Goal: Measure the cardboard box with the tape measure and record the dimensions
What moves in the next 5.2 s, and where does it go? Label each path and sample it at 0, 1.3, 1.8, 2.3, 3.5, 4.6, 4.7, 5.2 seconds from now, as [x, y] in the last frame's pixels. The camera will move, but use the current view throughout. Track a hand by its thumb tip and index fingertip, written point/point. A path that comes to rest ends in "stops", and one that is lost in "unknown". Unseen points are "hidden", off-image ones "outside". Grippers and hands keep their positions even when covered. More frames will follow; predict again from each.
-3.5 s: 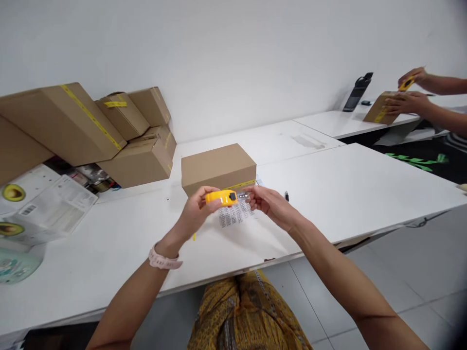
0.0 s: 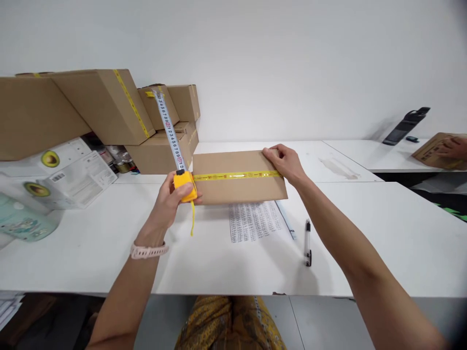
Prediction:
yellow tape measure: [185, 186] [251, 251] [240, 262] [241, 263] outside [224, 181] stops
cardboard box with yellow tape stripe: [239, 177] [237, 178] [237, 185] [239, 189] [244, 182] stops
black and clear pen: [308, 243] [308, 243] [308, 243] [308, 243] hidden [319, 247] [340, 259] [303, 232]
left hand: [195, 185]/[189, 178] [265, 261]/[255, 242] [248, 283]/[241, 251] [248, 281]/[243, 254] outside/[236, 338] [234, 194]/[240, 181] [242, 222]/[252, 211] [259, 263]/[259, 229]
right hand: [263, 152]/[265, 157] [260, 155]/[245, 150] [257, 166]/[260, 160] [263, 191]/[267, 179] [312, 278]/[305, 265] [320, 238]/[310, 231] [331, 245]/[324, 235] [294, 216]/[281, 219]

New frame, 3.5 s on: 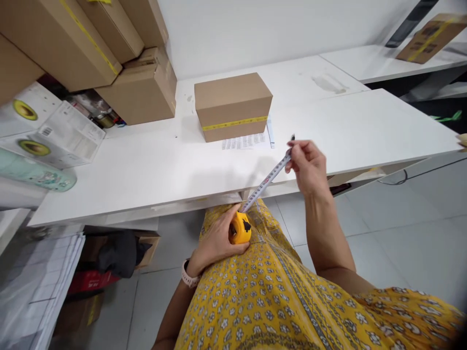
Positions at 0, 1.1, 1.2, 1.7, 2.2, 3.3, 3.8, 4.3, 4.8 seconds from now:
yellow tape measure: [240, 228] [214, 104] stops
black and clear pen: hidden [300, 149] [313, 150] [287, 136] [295, 138] [297, 139] stops
left hand: [248, 244]/[241, 205] [225, 115]/[229, 99] [236, 141]/[243, 129] [254, 172]/[251, 150] [261, 172]/[260, 154] stops
right hand: [289, 146]/[285, 148] [301, 142]/[293, 140] [308, 141]/[304, 136] [279, 124]/[270, 133] [271, 137]/[276, 142] [270, 142]/[277, 145] stops

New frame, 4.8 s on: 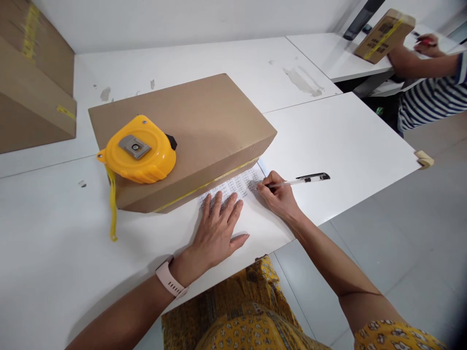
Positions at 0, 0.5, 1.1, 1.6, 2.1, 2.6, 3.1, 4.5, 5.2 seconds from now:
yellow tape measure: [140, 151] [140, 151] [140, 151] [140, 151] [140, 151] [140, 151] [140, 151] [142, 148] outside
black and clear pen: [293, 182] [293, 179] [293, 176] [292, 176] [293, 177] [293, 177] [294, 176] [289, 204] [289, 204]
right hand: [256, 185]/[265, 190] [258, 184]/[265, 189] [257, 184]/[266, 187] [257, 184]/[266, 187] [258, 184]/[267, 187] [258, 184]/[267, 187] [259, 183]/[268, 187] [311, 163]/[304, 151] [246, 26]/[253, 81]

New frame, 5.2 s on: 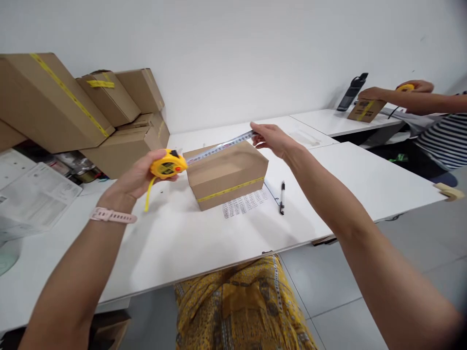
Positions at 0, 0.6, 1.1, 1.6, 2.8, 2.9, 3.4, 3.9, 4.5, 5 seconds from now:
yellow tape measure: [169, 165] [159, 175] [160, 176] [160, 177] [244, 219] [244, 219] [188, 234] [178, 200] [229, 231] [224, 230]
cardboard box with yellow tape stripe: [226, 174] [226, 174] [226, 174] [226, 174] [226, 174] [226, 174] [226, 174] [216, 160] [214, 157] [213, 156]
left hand: [171, 152]/[179, 159] [161, 163]/[167, 170] [160, 162]/[167, 171] [163, 176]/[171, 174] [236, 193]/[239, 202] [237, 193]/[240, 202] [191, 224]/[183, 218] [181, 183]/[178, 178] [228, 214]/[229, 209] [227, 217]/[225, 208]
right hand: [246, 125]/[252, 139] [242, 148]/[247, 157] [241, 150]/[244, 152] [246, 142]/[249, 143] [206, 150]/[206, 152] [206, 150]/[205, 151] [258, 148]/[252, 147] [229, 130]/[227, 135] [222, 138]/[210, 127] [218, 138]/[208, 131]

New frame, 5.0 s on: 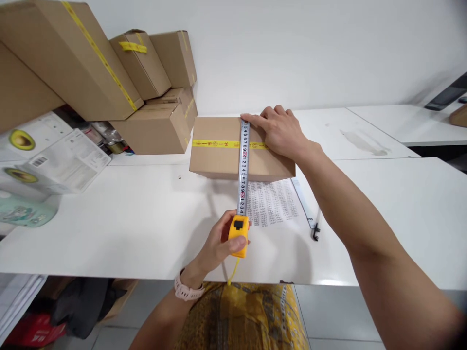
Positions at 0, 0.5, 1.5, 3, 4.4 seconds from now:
yellow tape measure: [238, 236] [233, 244] [248, 314] [251, 152] [227, 186]
cardboard box with yellow tape stripe: [242, 149] [242, 150] [238, 187] stops
black and clear pen: [317, 224] [317, 224] [317, 224] [315, 207] [344, 284]
paper sheet with written numbers: [275, 203] [275, 203] [275, 203] [275, 203] [262, 254]
left hand: [249, 238]/[246, 219] [240, 250]/[239, 224] [241, 348]/[248, 276] [262, 176]/[256, 141] [253, 302]/[252, 263]
right hand: [253, 127]/[242, 116] [255, 129]/[244, 113] [372, 260]/[341, 250] [306, 221]/[303, 213] [338, 288]/[327, 265]

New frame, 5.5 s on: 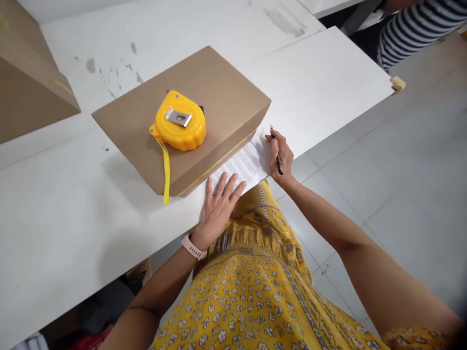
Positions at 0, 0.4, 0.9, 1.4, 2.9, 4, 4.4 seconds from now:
black and clear pen: [276, 151] [269, 150] [268, 159] [264, 153] [289, 148] [285, 157] [285, 157]
left hand: [228, 200]/[246, 181] [230, 200]/[243, 181] [226, 201]/[242, 183] [224, 199]/[241, 182] [249, 192]/[251, 178] [251, 188]/[253, 178] [252, 187]/[253, 179]
right hand: [274, 140]/[269, 129] [262, 147]/[257, 140] [262, 151]/[257, 148] [259, 152]/[256, 145] [262, 165]/[262, 166] [256, 167]/[264, 171] [257, 167]/[264, 172]

